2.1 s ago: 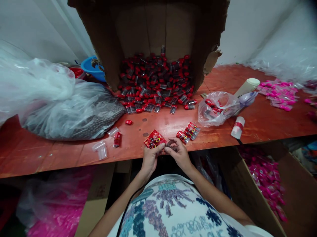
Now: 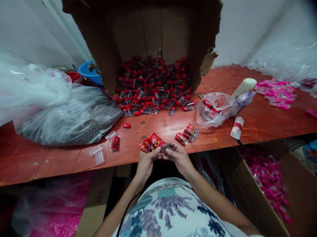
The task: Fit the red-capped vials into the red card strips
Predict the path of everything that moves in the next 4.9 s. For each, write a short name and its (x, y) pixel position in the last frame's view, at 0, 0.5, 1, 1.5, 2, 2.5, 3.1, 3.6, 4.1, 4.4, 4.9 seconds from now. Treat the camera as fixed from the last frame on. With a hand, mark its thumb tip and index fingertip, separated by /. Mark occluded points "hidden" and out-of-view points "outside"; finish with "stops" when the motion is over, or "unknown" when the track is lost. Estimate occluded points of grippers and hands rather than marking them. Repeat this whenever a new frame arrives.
red-capped vial: (163, 147) (163, 148) (163, 147) (163, 144) (161, 146) (162, 146) (161, 148) (164, 147) (185, 138) (180, 140) hidden
left hand: (161, 149)/(158, 146) (161, 149)/(157, 146) (162, 150)/(159, 148) (156, 147)/(154, 148) (160, 150)/(157, 149) (159, 150)/(155, 153) (159, 151)/(156, 151) (163, 151)/(160, 151) (156, 146)/(157, 143) (158, 144)/(158, 143) (154, 138)/(153, 136)
right hand: (167, 151)/(167, 145) (165, 153)/(167, 146) (166, 153)/(166, 145) (169, 149)/(168, 143) (166, 153)/(166, 144) (166, 154)/(167, 143) (165, 155)/(164, 144) (166, 153)/(167, 147) (183, 140)/(185, 134) (160, 146)/(160, 147) (160, 135)/(155, 130)

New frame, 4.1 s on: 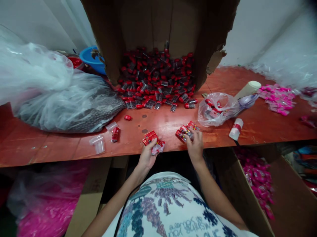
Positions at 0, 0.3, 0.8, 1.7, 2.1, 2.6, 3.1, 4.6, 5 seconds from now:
stack of red card sleeves: (151, 140) (153, 138) (150, 132) (141, 131) (144, 132) (147, 130) (147, 131) (152, 134) (153, 135)
red-capped vial: (173, 107) (173, 107) (173, 107) (163, 118) (161, 129) (167, 134) (163, 135) stops
left hand: (158, 139)/(158, 137) (160, 137)/(160, 137) (156, 131)/(155, 129) (145, 127)/(144, 127) (149, 129)/(148, 128) (153, 129)/(150, 127) (160, 135)/(156, 133) (163, 139)/(161, 135) (162, 140)/(160, 137)
right hand: (184, 136)/(186, 130) (161, 140)/(162, 141) (162, 129)/(157, 124) (161, 121)/(161, 121) (160, 134)/(159, 128) (163, 137)/(162, 130) (162, 139)/(165, 132) (165, 143)/(164, 132) (166, 141)/(165, 135)

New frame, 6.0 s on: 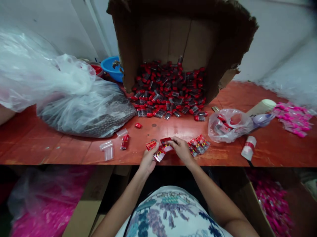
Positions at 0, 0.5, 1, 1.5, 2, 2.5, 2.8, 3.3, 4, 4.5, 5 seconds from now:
stack of red card sleeves: (156, 147) (151, 140) (151, 141) (158, 142) (162, 143) (163, 144) (163, 146) (160, 147) (168, 149) (166, 147) (155, 143)
red-capped vial: hidden (166, 116) (165, 136) (175, 148) (179, 150) (177, 150) (178, 153) (177, 149) (179, 150) (183, 147) (183, 147)
left hand: (161, 145)/(160, 143) (158, 140)/(156, 138) (156, 139)/(154, 137) (164, 141)/(163, 139) (171, 146)/(167, 142) (176, 151)/(171, 145) (175, 152)/(171, 148) (173, 151)/(168, 144) (179, 155)/(176, 149) (176, 149)/(171, 143) (162, 141)/(159, 140)
right hand: (169, 141)/(167, 142) (164, 121)/(163, 116) (166, 139)/(163, 132) (176, 155)/(175, 144) (178, 156)/(178, 145) (178, 156)/(179, 148) (178, 156)/(178, 150) (179, 155)/(181, 143) (180, 156)/(180, 146) (177, 154)/(177, 145) (199, 123)/(193, 118)

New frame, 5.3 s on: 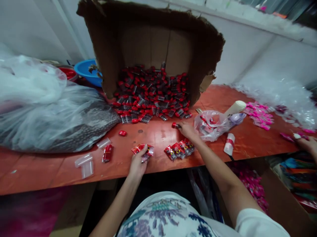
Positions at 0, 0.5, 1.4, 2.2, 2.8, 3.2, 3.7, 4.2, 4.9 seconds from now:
stack of red card sleeves: (142, 151) (143, 151) (146, 152) (149, 152) (151, 153) (151, 154) (150, 155) (157, 158) (174, 152)
bunch of sleeved vials: (181, 149) (181, 149) (181, 149) (181, 149) (181, 149) (181, 149) (181, 149) (181, 149) (192, 150)
red-capped vial: (177, 126) (161, 153) (163, 159) (165, 159) (167, 159) (166, 160) (164, 157) (169, 157) hidden
left hand: (148, 147)/(146, 147) (149, 145)/(147, 147) (158, 153)/(153, 151) (163, 157)/(158, 152) (162, 159)/(158, 154) (164, 160)/(160, 155) (162, 160)/(159, 155) (167, 162)/(165, 157) (184, 160)/(179, 153)
right hand: (181, 127)/(179, 125) (165, 158)/(161, 152) (167, 164)/(164, 155) (169, 163)/(166, 156) (170, 164)/(167, 156) (169, 164)/(167, 158) (169, 162)/(166, 155) (173, 161)/(173, 155) (182, 153)/(188, 140)

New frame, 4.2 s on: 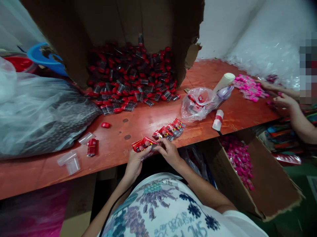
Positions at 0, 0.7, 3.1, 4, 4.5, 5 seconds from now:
stack of red card sleeves: (140, 145) (159, 137) (148, 140) (115, 130) (127, 120) (117, 146)
red-capped vial: hidden hidden hidden hidden (135, 127) (137, 134)
red-capped vial: hidden hidden hidden hidden (152, 110) (159, 116)
red-capped vial: hidden hidden hidden hidden (144, 109) (152, 112)
left hand: (151, 148)/(150, 143) (170, 143)/(166, 137) (153, 140)/(153, 131) (119, 128)/(120, 125) (132, 121)/(131, 118) (125, 144)/(125, 140)
right hand: (158, 145)/(158, 140) (167, 137)/(174, 123) (177, 168)/(178, 170) (146, 94)/(152, 86) (137, 124)/(137, 115) (163, 125)/(162, 122)

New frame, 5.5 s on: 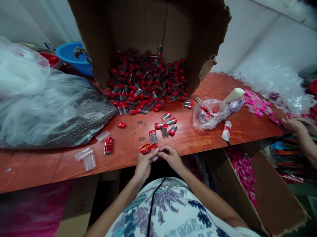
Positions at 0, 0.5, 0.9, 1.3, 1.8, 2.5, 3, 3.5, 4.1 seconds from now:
stack of red card sleeves: (148, 149) (149, 150) (147, 150) (148, 149) (147, 151) (148, 149) (143, 140) (145, 140) (142, 136)
red-capped vial: (165, 130) (166, 129) (168, 133) (170, 126) (177, 117) (181, 117) (164, 142) (170, 130) (161, 140)
left hand: (158, 150)/(156, 150) (157, 150)/(154, 148) (156, 150)/(152, 148) (155, 149)/(153, 147) (154, 152)/(153, 149) (155, 149)/(153, 146) (152, 137)/(148, 136) (151, 137)/(149, 136) (150, 133)/(147, 132)
right hand: (158, 153)/(159, 153) (165, 136)/(168, 132) (167, 138)/(169, 131) (169, 134)/(173, 129) (175, 123)/(179, 119) (179, 122)/(182, 118) (165, 150)/(166, 143) (169, 138)/(171, 131) (163, 147)/(163, 139)

